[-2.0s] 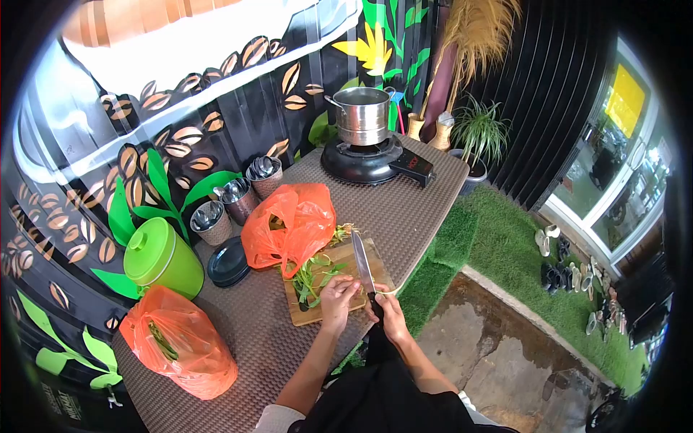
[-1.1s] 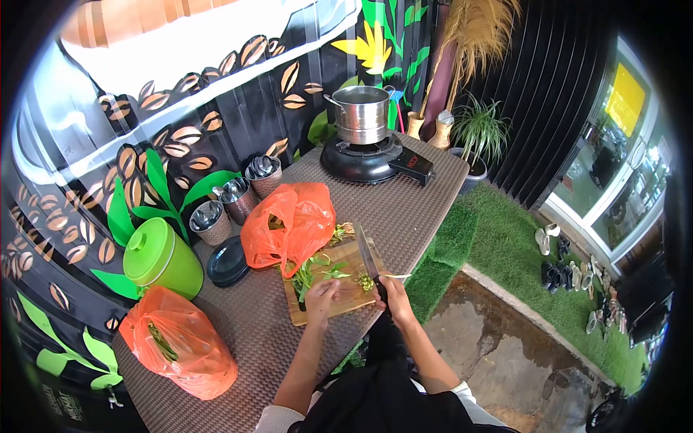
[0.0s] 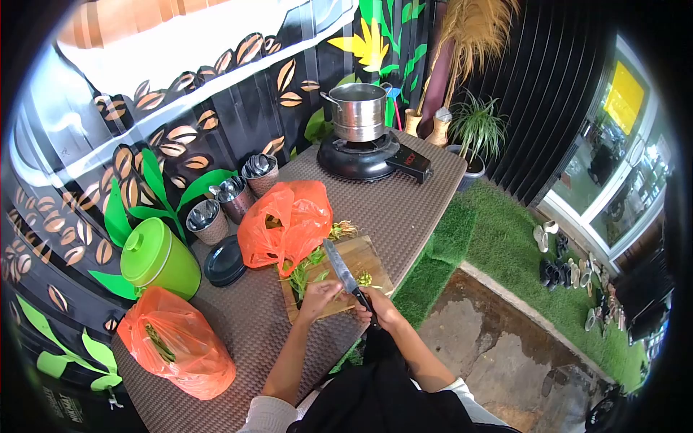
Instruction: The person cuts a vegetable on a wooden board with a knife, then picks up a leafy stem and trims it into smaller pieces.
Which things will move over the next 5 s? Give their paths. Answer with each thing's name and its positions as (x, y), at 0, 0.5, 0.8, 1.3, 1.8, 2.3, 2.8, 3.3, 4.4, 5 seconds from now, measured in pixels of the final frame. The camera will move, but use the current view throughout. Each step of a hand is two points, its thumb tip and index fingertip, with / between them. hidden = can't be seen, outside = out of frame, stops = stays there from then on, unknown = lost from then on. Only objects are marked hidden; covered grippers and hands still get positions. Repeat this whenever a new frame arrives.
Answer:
kitchen knife with black handle: (345, 276) (361, 275) (361, 284) (358, 289) (356, 285) (352, 277) (352, 280) (352, 285) (348, 280) (344, 278)
left hand: (339, 283)/(343, 283) (322, 294)/(317, 293) (339, 287)/(334, 277) (350, 292)/(349, 289) (351, 288)/(349, 286) (351, 289)/(349, 288) (351, 289)/(348, 288) (348, 291)/(348, 287) (347, 292)/(346, 292) (345, 293)/(344, 291)
right hand: (363, 286)/(361, 300) (369, 287)/(370, 288) (368, 303)/(370, 298) (369, 310)/(372, 299) (365, 304)/(372, 299) (361, 296)/(368, 292) (358, 297)/(365, 293) (361, 307)/(366, 300) (354, 297)/(361, 294) (351, 296)/(359, 290)

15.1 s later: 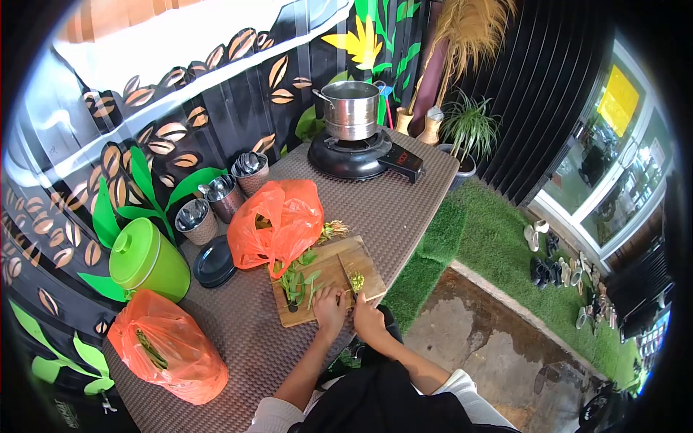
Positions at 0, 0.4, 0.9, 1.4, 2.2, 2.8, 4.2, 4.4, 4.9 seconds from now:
left hand: (344, 291)/(341, 291) (344, 291)/(341, 291) (345, 291)/(342, 291) (345, 293)/(343, 292) (342, 295)/(341, 294) (339, 296)/(337, 294) (329, 295)/(329, 285) (305, 298)/(312, 289) (313, 302)/(313, 296)

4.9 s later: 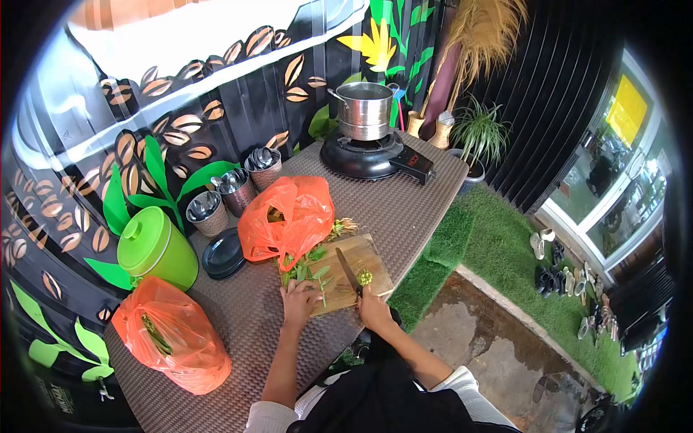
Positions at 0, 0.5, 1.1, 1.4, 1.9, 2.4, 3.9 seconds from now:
leafy green stem: (322, 287) (326, 281) (345, 289) (345, 288) (344, 289) (344, 289) (350, 287)
left hand: (321, 296)/(322, 290) (338, 288)/(335, 284) (347, 288)/(346, 285) stops

